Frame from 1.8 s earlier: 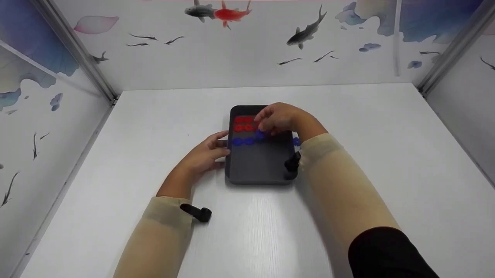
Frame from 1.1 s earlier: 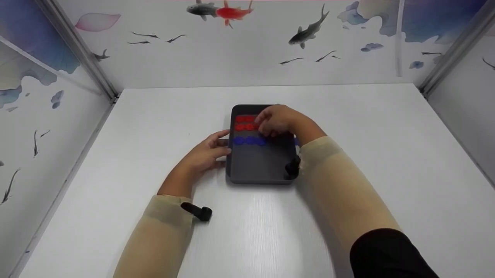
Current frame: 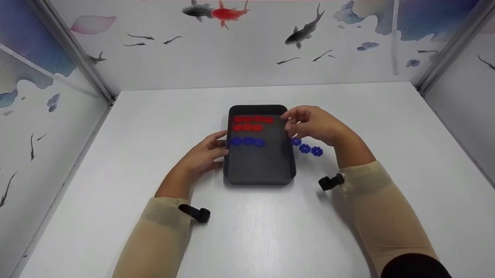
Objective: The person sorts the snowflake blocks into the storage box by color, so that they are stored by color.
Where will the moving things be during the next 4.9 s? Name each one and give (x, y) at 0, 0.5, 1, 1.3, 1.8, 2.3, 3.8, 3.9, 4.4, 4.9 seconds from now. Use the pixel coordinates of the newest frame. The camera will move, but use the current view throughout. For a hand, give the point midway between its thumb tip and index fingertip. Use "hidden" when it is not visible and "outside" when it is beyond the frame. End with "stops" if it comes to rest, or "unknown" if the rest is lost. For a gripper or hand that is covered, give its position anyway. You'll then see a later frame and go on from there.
blue snowflake block: (317, 151) (317, 151) (317, 151) (316, 151) (317, 149) (320, 148) (288, 135) (283, 135) (266, 132) (268, 137)
right hand: (289, 126) (306, 129) (320, 142) (320, 148) (320, 148) (320, 146) (288, 126) (282, 127) (269, 126) (267, 131)

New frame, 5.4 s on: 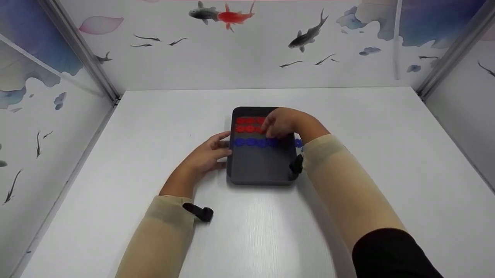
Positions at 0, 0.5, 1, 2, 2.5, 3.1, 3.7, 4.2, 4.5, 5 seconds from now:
blue snowflake block: (306, 150) (306, 150) (306, 150) (306, 150) (307, 150) (309, 151) (303, 135) (273, 126) (254, 118) (242, 132)
right hand: (269, 135) (267, 127) (284, 123) (310, 146) (312, 151) (315, 151) (309, 134) (279, 123) (260, 116) (246, 130)

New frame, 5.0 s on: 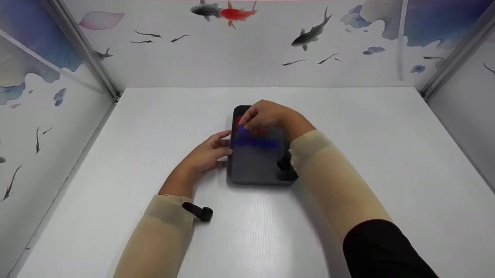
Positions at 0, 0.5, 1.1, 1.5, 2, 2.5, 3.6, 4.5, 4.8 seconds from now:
blue snowflake block: (243, 130) (240, 148) (239, 152) stops
blue snowflake block: (300, 143) (300, 143) (300, 143) (300, 143) (300, 143) (300, 143) (303, 141) (293, 126) (277, 126)
right hand: (247, 129) (245, 142) (246, 134) (266, 120) (301, 124) (304, 133) (306, 141) (296, 126) (280, 125)

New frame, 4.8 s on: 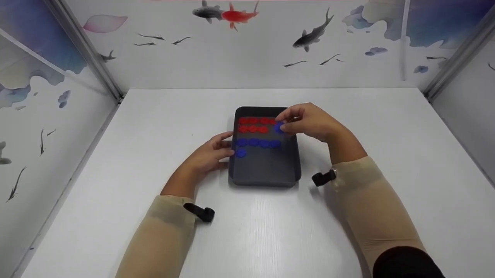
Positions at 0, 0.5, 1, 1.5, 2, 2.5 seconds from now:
blue snowflake block: (279, 127) (253, 127) (250, 143) (252, 150) stops
right hand: (282, 126) (259, 128) (256, 140) (257, 145) (262, 128) (294, 120)

